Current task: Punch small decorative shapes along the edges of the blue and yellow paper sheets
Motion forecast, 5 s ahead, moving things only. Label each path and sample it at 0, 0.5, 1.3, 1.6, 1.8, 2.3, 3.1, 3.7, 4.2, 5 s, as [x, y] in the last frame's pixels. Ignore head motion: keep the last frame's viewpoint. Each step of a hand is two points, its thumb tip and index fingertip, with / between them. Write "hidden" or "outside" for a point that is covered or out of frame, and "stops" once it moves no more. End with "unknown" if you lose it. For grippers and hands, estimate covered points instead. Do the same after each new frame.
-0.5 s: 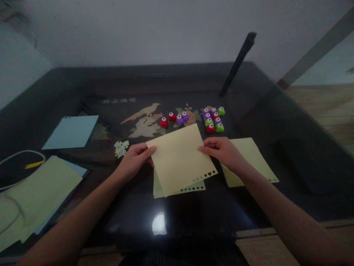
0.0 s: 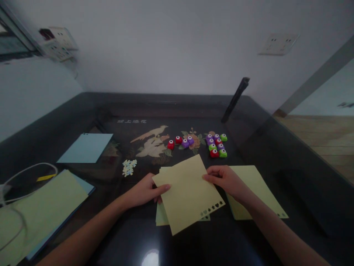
yellow paper sheet: [187, 191] [188, 190] [186, 180] [186, 182] [184, 180] [184, 179] [195, 156] [197, 162] [196, 163] [198, 164]
red craft punch: [179, 140] [179, 140] [179, 140] [179, 140] [179, 139] [186, 128] [227, 184] [226, 182] [224, 184] [222, 185]
left hand: [172, 187]/[169, 192] [173, 188]/[165, 198] [172, 182]/[165, 192] [172, 183]/[165, 194] [172, 183]/[164, 195] [172, 182]/[165, 193] [182, 166]/[179, 174] [184, 172]/[178, 189] [183, 172]/[177, 189] [185, 176]/[181, 191]
right hand: [201, 177]/[206, 183] [202, 174]/[206, 179] [193, 141]/[192, 144] [183, 138]/[182, 137] [178, 139]/[179, 135] [183, 128]/[184, 127] [225, 188]/[220, 174] [223, 186]/[220, 180] [221, 188]/[220, 182] [216, 190]/[219, 187]

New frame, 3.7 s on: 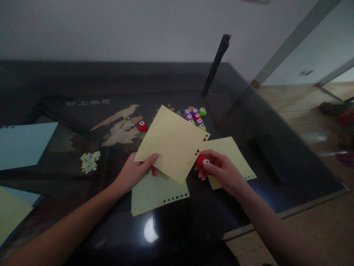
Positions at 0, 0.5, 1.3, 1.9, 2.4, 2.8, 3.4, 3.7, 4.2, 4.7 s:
left hand: [159, 156]/[154, 175] [158, 156]/[154, 175] [161, 160]/[158, 176] [161, 161]/[159, 176] [161, 160]/[158, 177] [161, 161]/[157, 177] [162, 161]/[158, 177] [163, 161]/[158, 178] [163, 162]/[158, 179] [163, 165]/[159, 182]
right hand: [200, 165]/[197, 158] [198, 166]/[198, 160] [194, 169]/[197, 165] [193, 167]/[194, 164] [195, 166]/[194, 162] [194, 167]/[195, 162] [194, 164]/[196, 161] [195, 164]/[198, 163] [195, 165]/[199, 164] [196, 165]/[196, 162]

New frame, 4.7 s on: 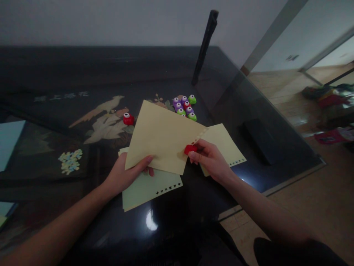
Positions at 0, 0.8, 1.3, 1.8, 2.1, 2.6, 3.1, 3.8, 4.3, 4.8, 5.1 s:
yellow paper sheet: [164, 138] [161, 137] [160, 138] [160, 139] [159, 137] [157, 135] [157, 137] [158, 136] [155, 136] [153, 135] [152, 134]
red craft punch: [191, 150] [190, 151] [187, 152] [188, 152] [190, 149] [192, 148] [195, 148] [198, 149] [197, 150] [200, 136] [203, 105]
left hand: [153, 157]/[150, 174] [152, 158]/[150, 173] [151, 154]/[150, 167] [151, 155]/[150, 170] [151, 154]/[150, 162] [150, 154]/[149, 162] [150, 152]/[147, 165] [150, 152]/[147, 164] [148, 150]/[148, 163] [147, 148]/[147, 161] [147, 149]/[146, 159]
right hand: [187, 154]/[187, 151] [185, 155]/[186, 153] [183, 159]/[185, 153] [184, 157]/[185, 151] [185, 155]/[186, 146] [188, 152]/[187, 144] [194, 144]/[187, 149] [201, 139]/[191, 144] [199, 138]/[194, 148] [199, 142]/[197, 132] [202, 110]/[202, 104]

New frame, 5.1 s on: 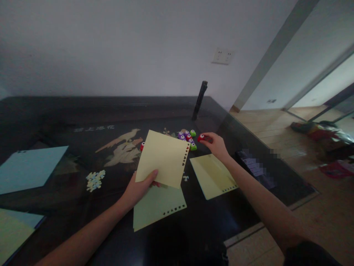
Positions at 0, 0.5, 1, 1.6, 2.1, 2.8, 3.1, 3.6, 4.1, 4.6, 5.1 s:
yellow paper sheet: [163, 159] [165, 159] [165, 158] [165, 158] [171, 161] [172, 159] [171, 160] [169, 167] [172, 167] stops
left hand: [158, 171]/[156, 181] [159, 172]/[156, 179] [159, 171]/[157, 179] [159, 171]/[157, 179] [160, 175]/[154, 188] [159, 176]/[154, 188] [160, 173]/[154, 186] [154, 162]/[144, 145] [179, 189]/[175, 188] [177, 189]/[174, 190] [176, 186]/[175, 191]
right hand: [201, 141]/[201, 137] [198, 140]/[198, 136] [198, 139]/[196, 135] [197, 138]/[196, 134] [191, 168]/[190, 157] [187, 174]/[189, 175] [187, 176]/[189, 177] [186, 176]/[187, 180] [180, 186]/[182, 186] stops

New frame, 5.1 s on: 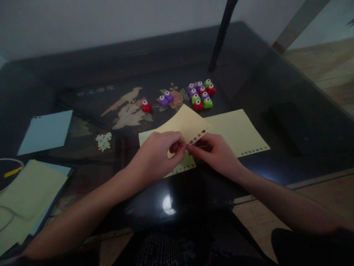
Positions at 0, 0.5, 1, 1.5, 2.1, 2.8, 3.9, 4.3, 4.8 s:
yellow paper sheet: [180, 126] [180, 126] [181, 126] [182, 126] [181, 126] [181, 127] [247, 107] [246, 109] [225, 115]
left hand: [182, 148]/[181, 153] [185, 147]/[185, 152] [185, 146]/[185, 152] [185, 145]/[185, 150] [185, 147]/[185, 152] [184, 144]/[183, 147] [195, 137]/[196, 138] [193, 134]/[198, 134] [196, 117]/[196, 120]
right hand: [184, 148]/[187, 150] [185, 148]/[189, 150] [186, 147]/[189, 151] [188, 148]/[190, 149] [187, 151]/[191, 150] [190, 147]/[193, 147] [263, 120]/[264, 118] [261, 124]/[264, 119] [246, 131]/[244, 127]

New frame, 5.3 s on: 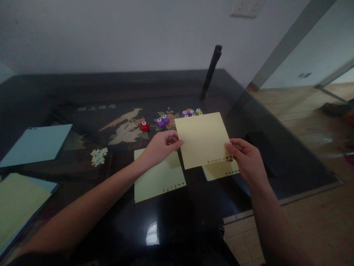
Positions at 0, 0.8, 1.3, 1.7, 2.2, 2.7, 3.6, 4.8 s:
yellow paper sheet: [204, 139] [223, 155] [220, 154] [219, 152] [219, 154] [219, 154] [212, 159] [212, 159]
left hand: [183, 143]/[183, 143] [205, 157]/[206, 150] [202, 157]/[202, 152] [213, 169]/[213, 169] [214, 180]/[218, 173] [215, 177]/[219, 173] [132, 150]/[138, 145] [146, 161]/[146, 146]
right hand: [225, 144]/[226, 142] [243, 159]/[244, 154] [239, 157]/[239, 154] [242, 155]/[245, 150] [222, 134]/[219, 133] [222, 136]/[220, 137] [192, 139]/[191, 137] [173, 155]/[168, 144]

